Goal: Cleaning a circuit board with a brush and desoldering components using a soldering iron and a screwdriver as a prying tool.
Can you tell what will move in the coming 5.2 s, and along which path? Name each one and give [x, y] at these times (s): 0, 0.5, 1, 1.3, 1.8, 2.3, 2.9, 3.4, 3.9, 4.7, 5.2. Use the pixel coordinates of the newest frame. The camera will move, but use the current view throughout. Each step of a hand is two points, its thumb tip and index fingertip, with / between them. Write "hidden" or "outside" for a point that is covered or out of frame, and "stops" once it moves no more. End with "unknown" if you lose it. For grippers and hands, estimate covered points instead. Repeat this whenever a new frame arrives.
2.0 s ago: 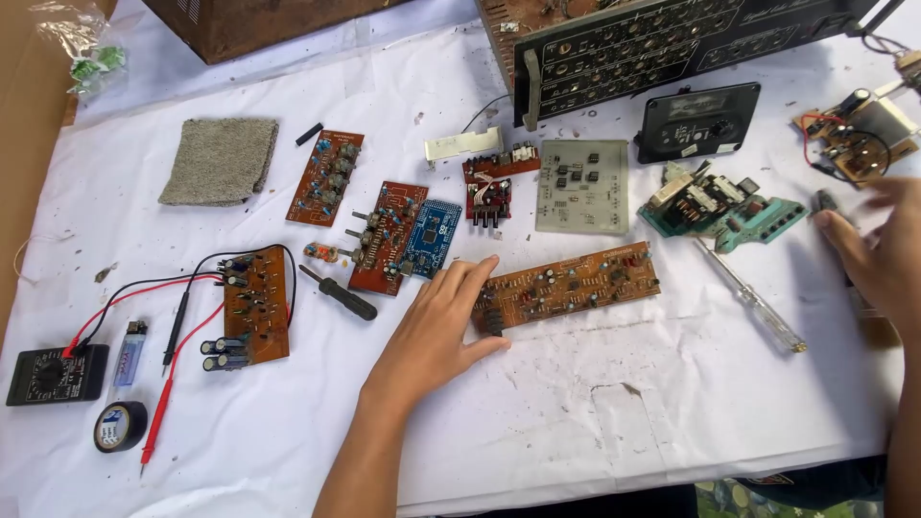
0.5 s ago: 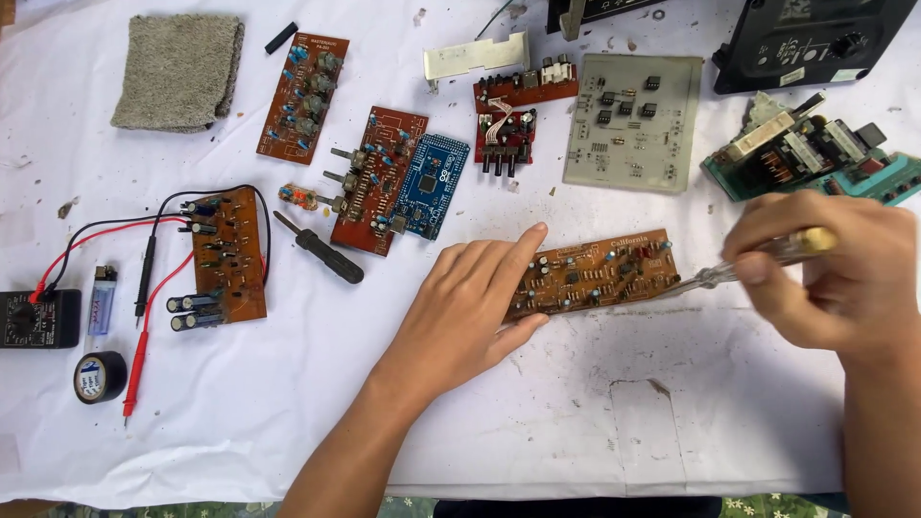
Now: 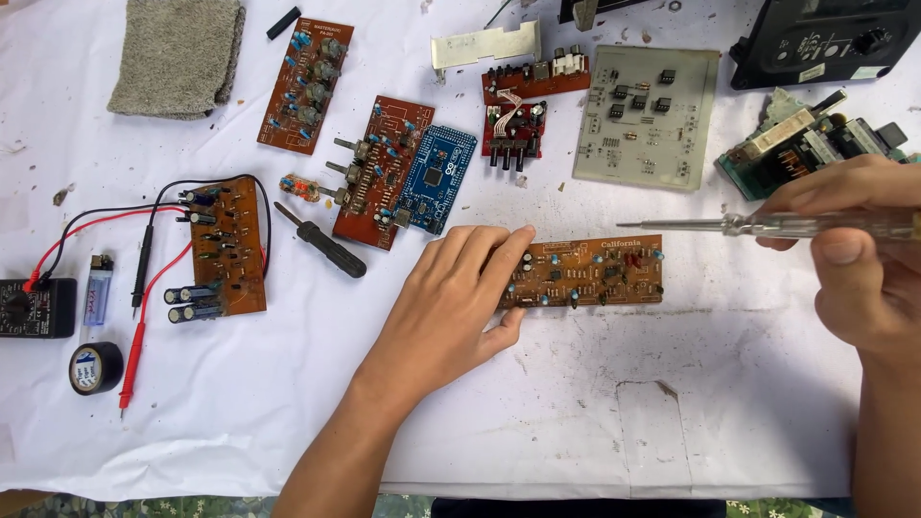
long brown circuit board: [564, 273] [574, 280] [557, 279] [557, 279] [557, 279] [557, 279] [557, 292] [556, 281] stops
clear-handled tester screwdriver: [777, 224] [678, 242] [739, 189] [832, 64] [847, 97] [862, 129] [752, 153] [717, 270] [738, 265] [755, 273] [742, 278]
left hand: [513, 307]/[525, 229] [523, 319]/[526, 232] [554, 339]/[528, 233] [630, 410]/[609, 334] outside outside/[649, 446] [522, 329]/[506, 267] [516, 326]/[501, 255] [523, 318]/[509, 245] stops
right hand: [826, 219]/[818, 195] [688, 257]/[694, 228] [701, 210]/[713, 185] [781, 149]/[806, 122] unknown

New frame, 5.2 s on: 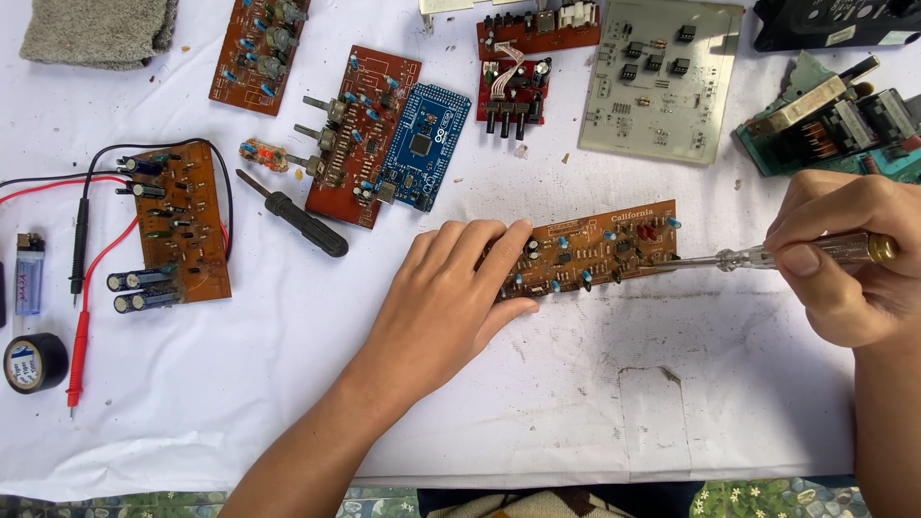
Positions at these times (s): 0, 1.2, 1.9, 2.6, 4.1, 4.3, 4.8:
long brown circuit board: [567, 256] [561, 275] [538, 312] [531, 317] stops
clear-handled tester screwdriver: [766, 258] [779, 339] [715, 441] [707, 415] [695, 420] [696, 420] [700, 408]
left hand: [534, 303]/[522, 222] [512, 311]/[522, 247] [566, 381]/[575, 270] [586, 364]/[600, 305] stops
right hand: [785, 245]/[792, 243] [779, 359]/[812, 306] [708, 456]/[736, 440] [721, 457]/[724, 423] [701, 455]/[714, 434] [705, 452]/[714, 433] [712, 446]/[716, 413]

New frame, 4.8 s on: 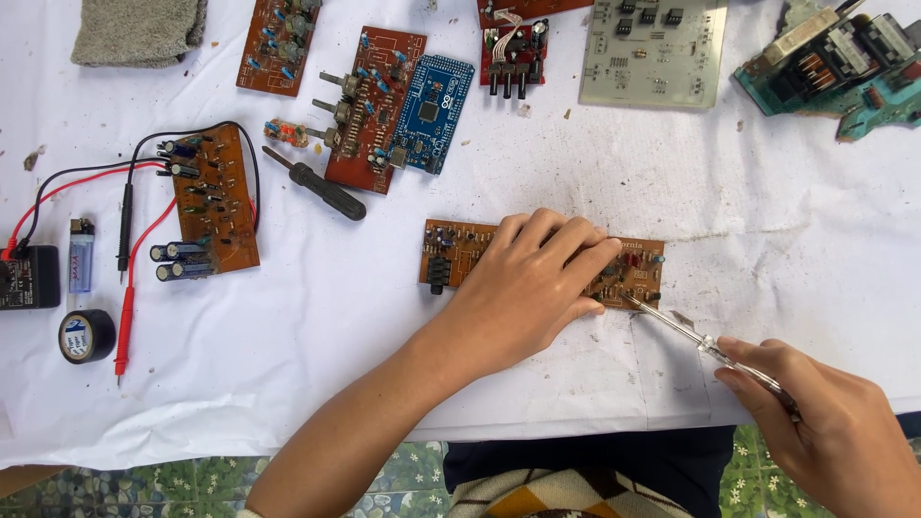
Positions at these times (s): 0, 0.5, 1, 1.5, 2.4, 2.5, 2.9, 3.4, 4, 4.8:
right hand: [733, 390]/[736, 358] [732, 387]/[735, 368] [735, 384]/[731, 368] [738, 374]/[732, 375] [718, 349]/[740, 347] [716, 348]/[737, 348] [714, 346]/[741, 363] [709, 341]/[726, 383] [708, 333]/[710, 358] [693, 355]/[717, 377]

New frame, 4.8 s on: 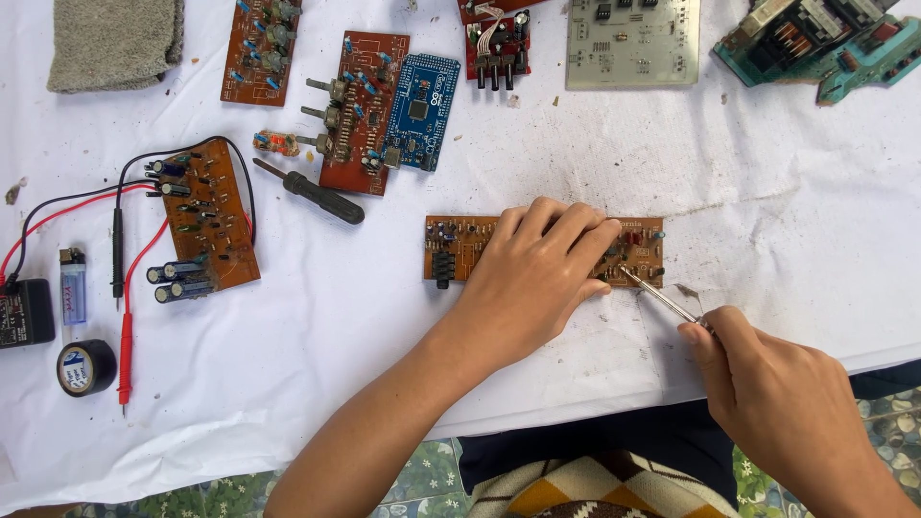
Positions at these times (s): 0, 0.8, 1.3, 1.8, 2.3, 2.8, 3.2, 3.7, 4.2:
clear-handled tester screwdriver: [705, 329] [710, 325] [709, 321] [783, 321] [675, 300] [663, 287] [655, 291] [671, 291] [809, 221]
left hand: [604, 283]/[611, 224] [604, 282]/[611, 219] [605, 278]/[613, 219] [613, 284]/[620, 226] [614, 289]/[627, 229] [612, 295]/[623, 243] [610, 292]/[622, 244] [617, 287]/[628, 230] [621, 286]/[625, 232]
right hand: [694, 330]/[720, 350] [705, 322]/[718, 345] [702, 316]/[717, 335] [710, 330]/[771, 374] [659, 298]/[654, 273] [670, 287]/[658, 257] [662, 278]/[662, 270] [658, 294]/[659, 263] [802, 265]/[844, 218]

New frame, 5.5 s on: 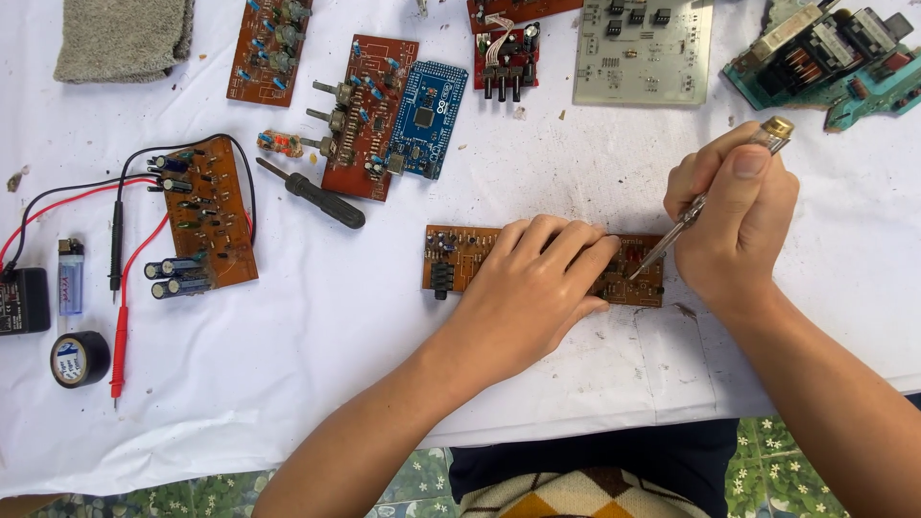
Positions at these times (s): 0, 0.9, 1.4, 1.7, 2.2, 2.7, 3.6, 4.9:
clear-handled tester screwdriver: [702, 206] [688, 227] [677, 241] [666, 246] [719, 242] [682, 280] [674, 254] [734, 374]
right hand: [752, 152]/[701, 177] [722, 186]/[685, 205] [698, 217]/[675, 220] [673, 225]/[661, 228] [757, 231]/[754, 222] [658, 287]/[691, 260] [665, 230]/[669, 238] [730, 357]/[727, 351]

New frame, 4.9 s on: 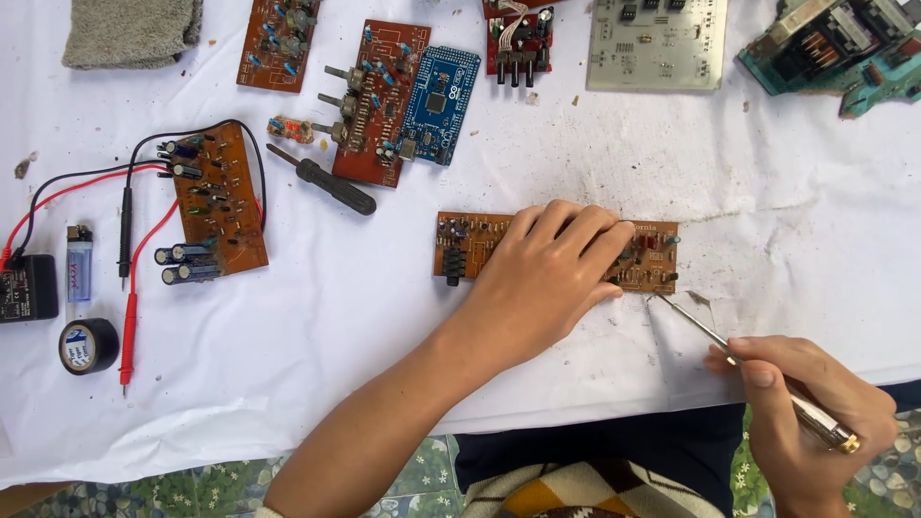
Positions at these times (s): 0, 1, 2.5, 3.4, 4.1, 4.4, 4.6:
long brown circuit board: [555, 253] [555, 250] [555, 248] [562, 255] [538, 267] [567, 305] [602, 321]
clear-handled tester screwdriver: [751, 368] [723, 369] [712, 362] [814, 393] [754, 226] stops
left hand: [615, 286]/[624, 225] [615, 287]/[624, 226] [617, 285]/[624, 221] [622, 293]/[637, 235] [583, 334]/[616, 245] [608, 364]/[631, 280] [631, 389]/[660, 313]
right hand: [747, 351]/[745, 345] [694, 364]/[721, 349] [678, 366]/[703, 343] [849, 425]/[774, 358] [650, 347]/[715, 248] [627, 390]/[687, 241] [626, 392]/[657, 276]

